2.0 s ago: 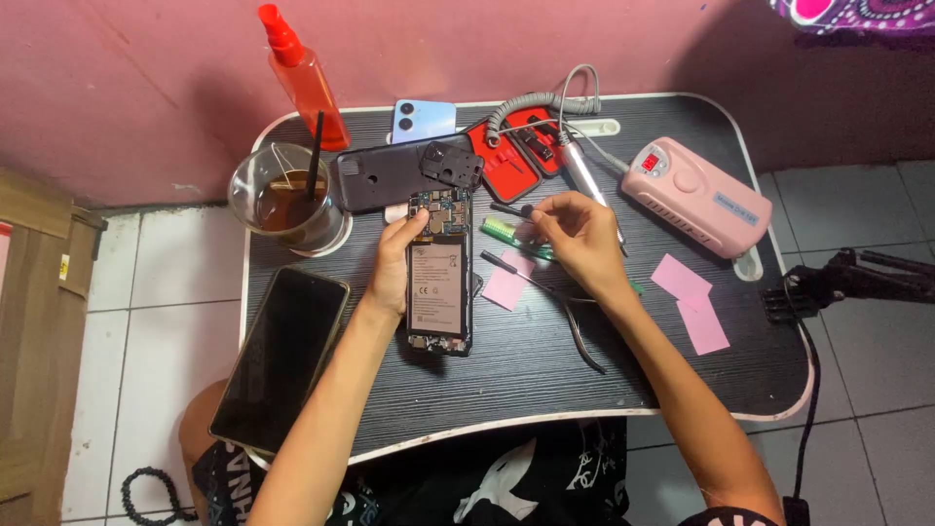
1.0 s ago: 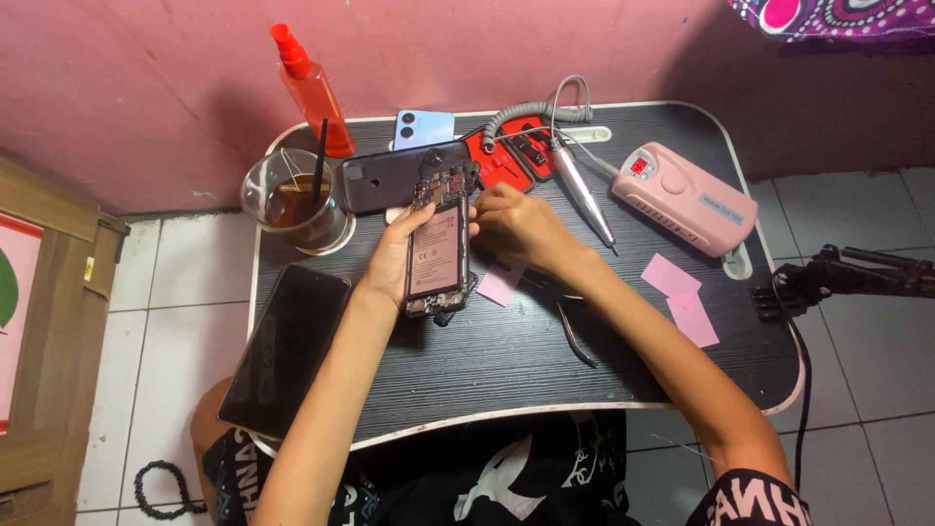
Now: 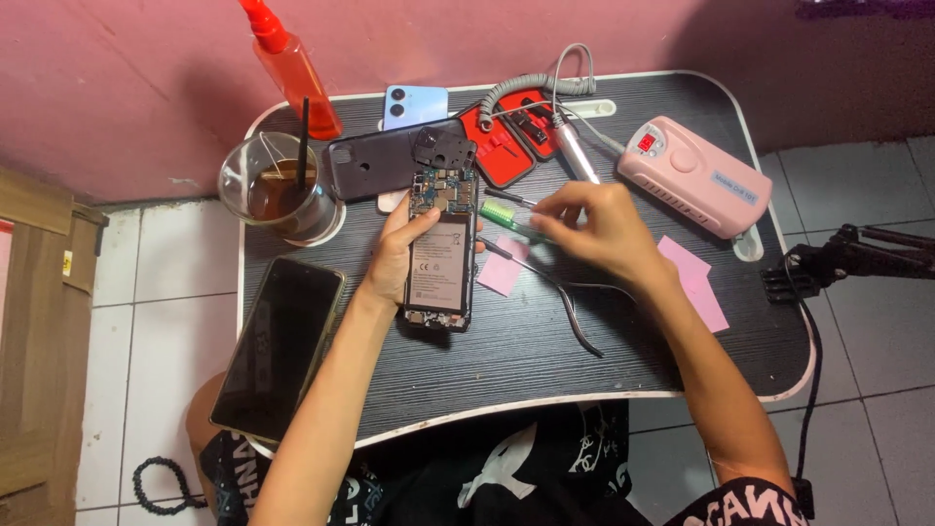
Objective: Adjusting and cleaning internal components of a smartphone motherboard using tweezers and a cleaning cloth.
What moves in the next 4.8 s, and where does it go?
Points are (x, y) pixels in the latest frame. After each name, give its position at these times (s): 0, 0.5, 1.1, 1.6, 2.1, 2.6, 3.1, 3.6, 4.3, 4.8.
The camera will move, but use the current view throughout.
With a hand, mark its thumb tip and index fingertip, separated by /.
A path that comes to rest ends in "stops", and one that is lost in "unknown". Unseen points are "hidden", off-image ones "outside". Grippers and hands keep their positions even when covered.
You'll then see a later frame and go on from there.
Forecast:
phone motherboard: (446, 193) (457, 205) stops
small black-handled screwdriver: (503, 253) (502, 247) (527, 179) (493, 197) (485, 210) (480, 212) (481, 212) (509, 187) (480, 216) (478, 219)
left hand: (450, 212)/(444, 172) (461, 233)/(452, 190) (464, 233)/(453, 195) (463, 237)/(455, 200) stops
right hand: (533, 222)/(534, 211) (503, 252)/(507, 247) (531, 168)/(511, 165) (484, 191)/(491, 171) (478, 204)/(484, 195) (471, 206)/(477, 200) (471, 208)/(477, 202) (516, 164)/(518, 175) (469, 210)/(477, 203) (472, 211)/(478, 208)

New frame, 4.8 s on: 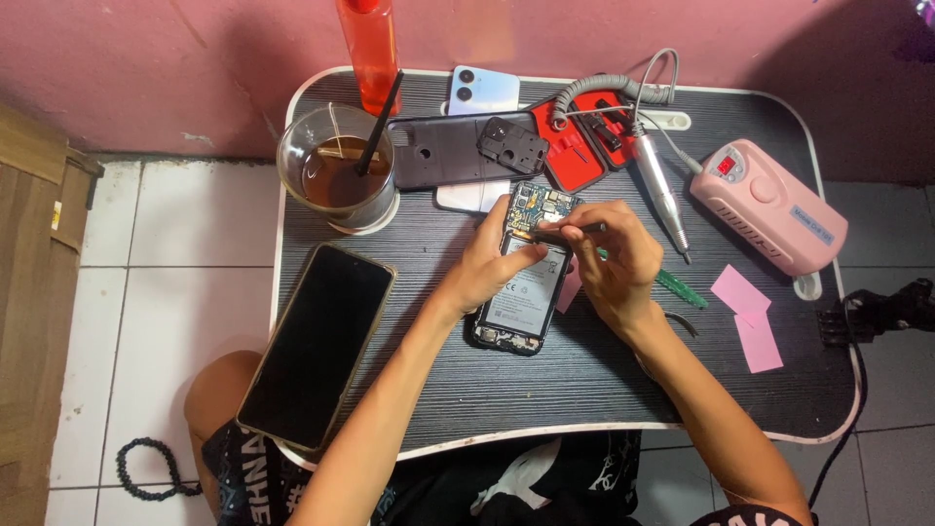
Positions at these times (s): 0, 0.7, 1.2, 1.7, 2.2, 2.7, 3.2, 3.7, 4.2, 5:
small black-handled screwdriver: (571, 231) (564, 237) (559, 235) (554, 229) stops
left hand: (546, 249)/(539, 210) (541, 251)/(533, 210) (549, 250)/(541, 210) (547, 247)/(541, 207) (546, 246)/(537, 209) (549, 246)/(539, 207) (550, 247)/(538, 209) (544, 245)/(534, 208) (552, 245)/(543, 210) (519, 216)/(535, 212)
right hand: (565, 222)/(572, 219) (555, 229)/(561, 224) (554, 227)/(555, 202) (542, 226)/(553, 206) (553, 217)/(558, 208) (558, 220)/(581, 200) (556, 217)/(571, 209) (557, 217)/(569, 207) (557, 224)/(562, 220) (562, 219)/(566, 213)

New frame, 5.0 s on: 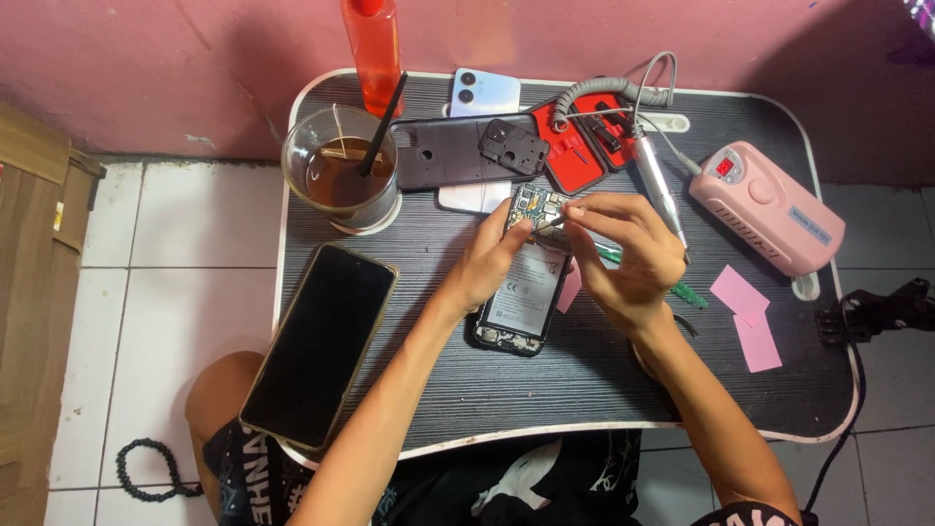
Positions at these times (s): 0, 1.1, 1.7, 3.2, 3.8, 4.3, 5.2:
right hand: (565, 218)/(569, 212) (536, 231)/(548, 218) (564, 220)/(576, 201) (541, 230)/(538, 222) (473, 162)/(474, 154) (474, 165)/(476, 163) (520, 160)/(523, 117)

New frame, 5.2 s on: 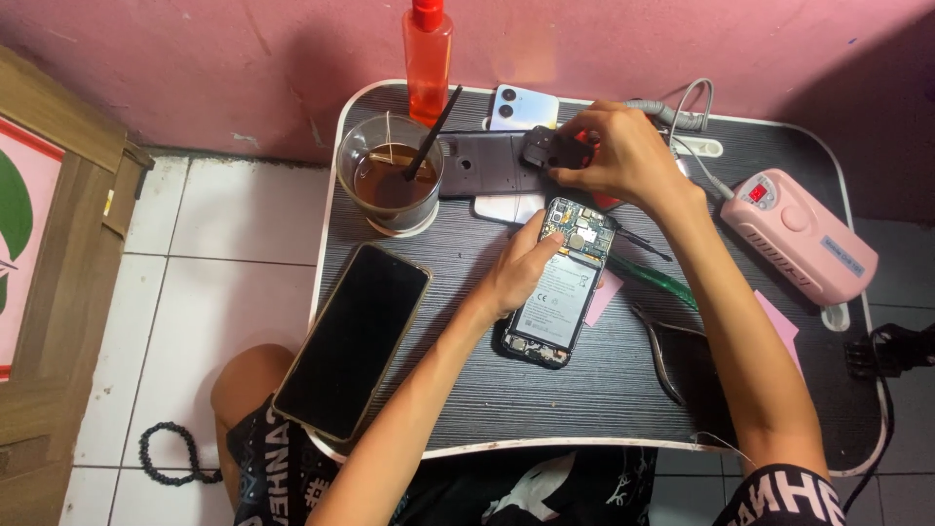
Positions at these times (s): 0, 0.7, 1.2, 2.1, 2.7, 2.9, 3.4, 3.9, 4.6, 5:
phone motherboard: (580, 229) (580, 230) (576, 230) (569, 227) (571, 231) (573, 228) (561, 219) hidden hidden hidden
left hand: (567, 235)/(576, 237) (561, 232)/(567, 238) (541, 234)/(549, 218) (541, 228)/(543, 212) (541, 230)/(551, 214) (541, 229)/(551, 217) (538, 221)/(555, 226) (547, 219)/(545, 212) (536, 219)/(554, 231) (536, 220)/(554, 233)
right hand: (558, 178)/(563, 138) (621, 137)/(648, 70) (644, 298)/(612, 270) (590, 256)/(591, 236) (586, 248)/(588, 223) (577, 250)/(583, 232) (561, 251)/(566, 241) stops

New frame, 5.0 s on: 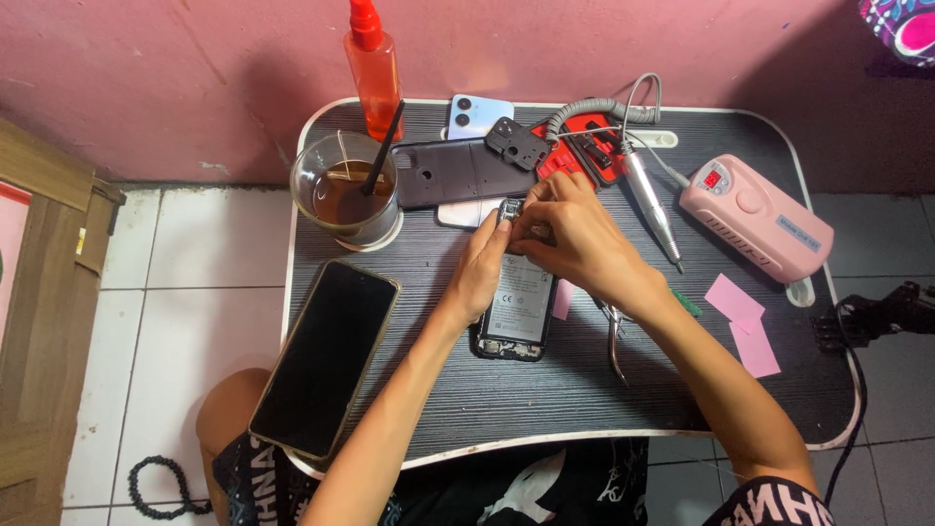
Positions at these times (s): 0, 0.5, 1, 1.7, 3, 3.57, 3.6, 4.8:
left hand: (495, 222)/(516, 233) (498, 221)/(518, 226) (497, 223)/(518, 219) (496, 227)/(514, 216) (522, 249)/(524, 232) (528, 251)/(532, 232) (528, 251)/(532, 232) (532, 257)/(541, 234)
right hand: (522, 253)/(522, 243) (519, 253)/(519, 247) (559, 221)/(566, 156) (535, 249)/(541, 210) (537, 254)/(544, 214) (540, 254)/(548, 209) (540, 254)/(548, 208) (553, 249)/(556, 210)

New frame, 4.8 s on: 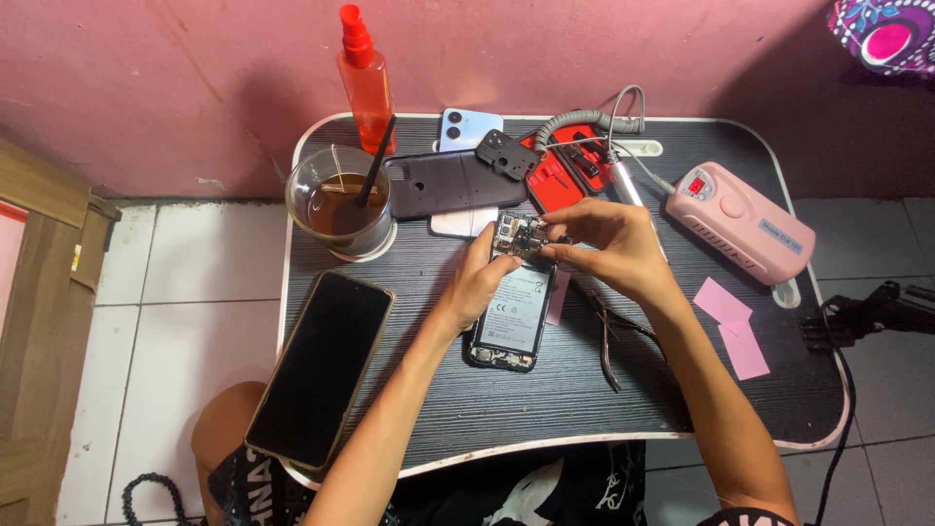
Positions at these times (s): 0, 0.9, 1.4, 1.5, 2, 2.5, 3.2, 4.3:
phone motherboard: (536, 238) (584, 179) (542, 167) (529, 162) (479, 152) (489, 151) (489, 150) (501, 151)
right hand: (542, 256)/(543, 218) (602, 183)/(611, 167) (562, 167)/(570, 162) (550, 162)/(560, 156) (499, 158)/(506, 149) (506, 158)/(509, 161) (515, 159)/(512, 167) (535, 237)/(535, 221)

